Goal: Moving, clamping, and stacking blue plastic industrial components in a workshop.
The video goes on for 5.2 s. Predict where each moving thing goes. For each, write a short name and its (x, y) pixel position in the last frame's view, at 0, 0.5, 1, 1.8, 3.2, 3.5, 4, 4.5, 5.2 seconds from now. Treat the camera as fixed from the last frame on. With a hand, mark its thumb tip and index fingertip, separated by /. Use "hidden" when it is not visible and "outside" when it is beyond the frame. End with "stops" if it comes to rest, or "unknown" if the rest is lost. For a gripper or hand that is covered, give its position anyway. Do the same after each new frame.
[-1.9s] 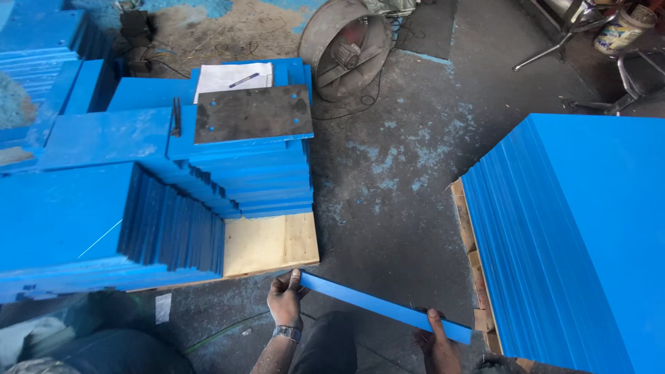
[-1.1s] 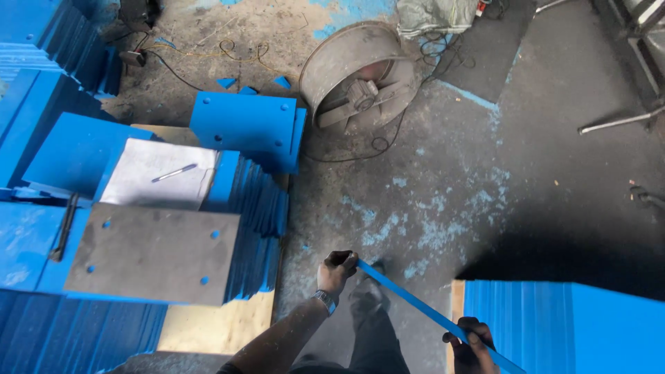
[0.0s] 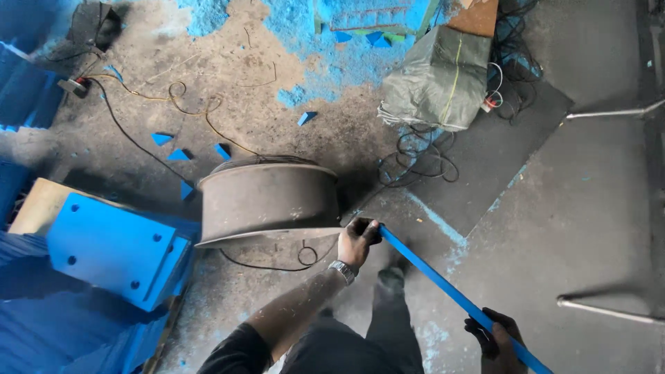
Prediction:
long blue plastic strip: (464, 301) (485, 116) (414, 30) outside outside stops
left hand: (383, 223)/(378, 225) (387, 114)/(386, 123) (334, 62)/(333, 67) outside outside outside outside outside outside
right hand: (473, 319)/(465, 307) (515, 100)/(509, 91) outside outside outside outside outside outside outside

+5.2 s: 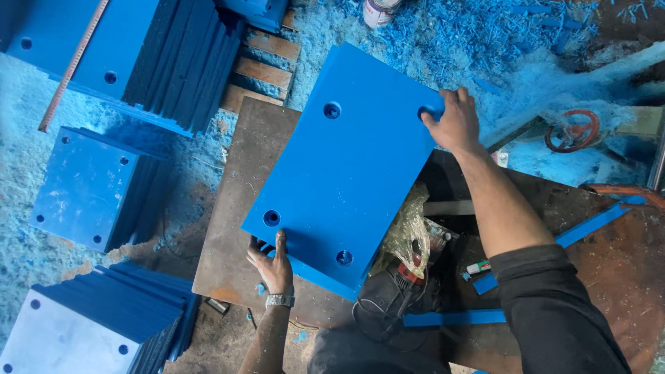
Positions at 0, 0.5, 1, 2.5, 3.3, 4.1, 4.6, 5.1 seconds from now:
blue plastic plate with four holes: (345, 169) (345, 222) (433, 314) outside outside outside (663, 275) (639, 270)
left hand: (281, 230)/(254, 235) (245, 240)/(250, 251) (280, 281)/(284, 267) (633, 215)/(597, 214) (641, 206)/(614, 198) (616, 228)/(621, 208) (643, 202)/(619, 183) (608, 182)/(586, 162)
right hand: (424, 115)/(442, 95) (429, 199)/(451, 197) (569, 360)/(550, 362) outside outside (660, 363)/outside outside (660, 350)/outside

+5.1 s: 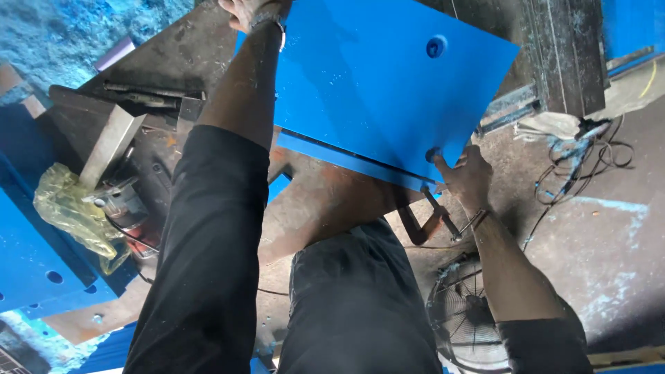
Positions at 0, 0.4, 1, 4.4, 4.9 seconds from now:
blue plastic plate with four holes: (379, 78) (380, 79) (367, 85) (370, 80) (352, 90)
left hand: outside outside (269, 1)/outside unknown
right hand: (437, 160)/(458, 157) (433, 166)/(461, 151) (383, 211)/(400, 181) (377, 170)/(411, 159) (336, 218)/(350, 201)

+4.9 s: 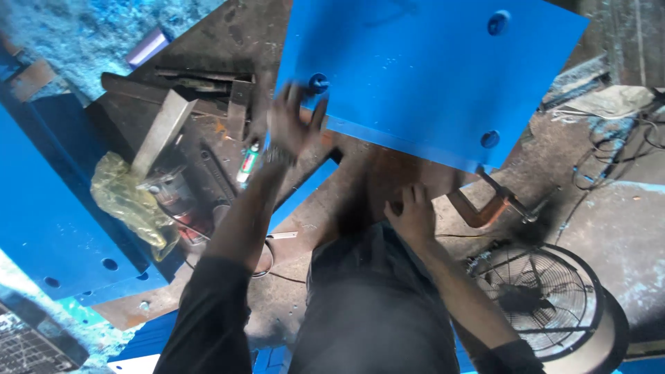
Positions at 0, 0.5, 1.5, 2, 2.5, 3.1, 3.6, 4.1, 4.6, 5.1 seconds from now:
blue plastic plate with four holes: (421, 68) (423, 73) (420, 76) (424, 74) (430, 61) (433, 55) (432, 56) (433, 61) (431, 57) (431, 55)
left hand: (326, 97)/(311, 88) (327, 136)/(311, 127) (337, 133)/(314, 116) (321, 119)/(307, 107) (333, 1)/outside outside outside outside (315, 87)/(281, 70) (322, 69)/(281, 56)
right hand: (390, 202)/(404, 184) (397, 202)/(407, 197) (402, 203)/(410, 202) (424, 196)/(433, 180) (468, 157)/(478, 139) (458, 161)/(477, 136) (459, 157)/(478, 135) (449, 165)/(478, 136) (439, 160)/(471, 129) (437, 164)/(466, 124)

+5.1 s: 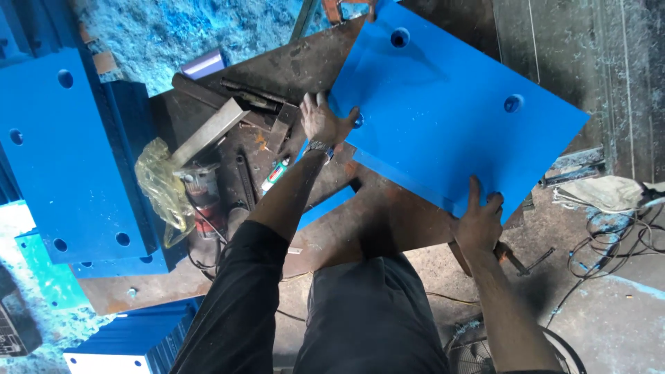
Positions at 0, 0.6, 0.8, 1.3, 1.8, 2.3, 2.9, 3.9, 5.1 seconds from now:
blue plastic plate with four holes: (453, 116) (452, 117) (454, 112) (450, 112) (449, 115) (448, 114) (444, 116) (444, 108) (437, 90)
left hand: (359, 108)/(327, 92) (391, 56)/(354, 37) (386, 79)/(361, 47) (359, 164)/(343, 114) (359, 166)/(343, 115) (356, 163)/(343, 116) (355, 163)/(341, 114) (440, 77)/(435, 50) (462, 58)/(449, 24)
right hand: (444, 210)/(475, 179) (452, 215)/(472, 178) (445, 209)/(474, 175) (467, 203)/(472, 168) (436, 204)/(476, 173) (466, 201)/(472, 170) (440, 210)/(473, 173) (519, 38)/(534, 41) outside

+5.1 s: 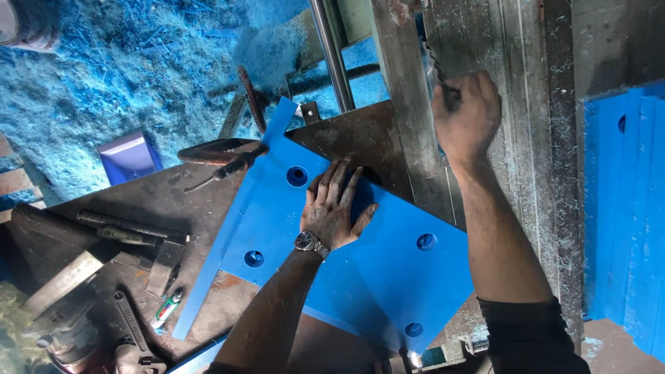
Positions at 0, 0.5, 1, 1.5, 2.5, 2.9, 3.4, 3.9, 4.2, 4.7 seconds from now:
circular saw blade: (433, 75) (437, 84) (437, 82) (440, 87) (459, 113) (451, 102) (456, 97) (452, 95) (454, 93) (455, 89)
left hand: (377, 204)/(360, 166) (377, 202)/(361, 164) (377, 203)/(359, 165) (379, 204)/(363, 166) (396, 203)/(380, 163) stops
right hand: (439, 89)/(449, 87) (449, 132)/(460, 129) (445, 108)/(450, 107) (444, 134)/(451, 135) (472, 133)/(477, 131) (470, 85)/(472, 92) (475, 134)/(482, 131) (471, 97)/(476, 98) (472, 100)/(477, 105) (465, 120)/(476, 119)

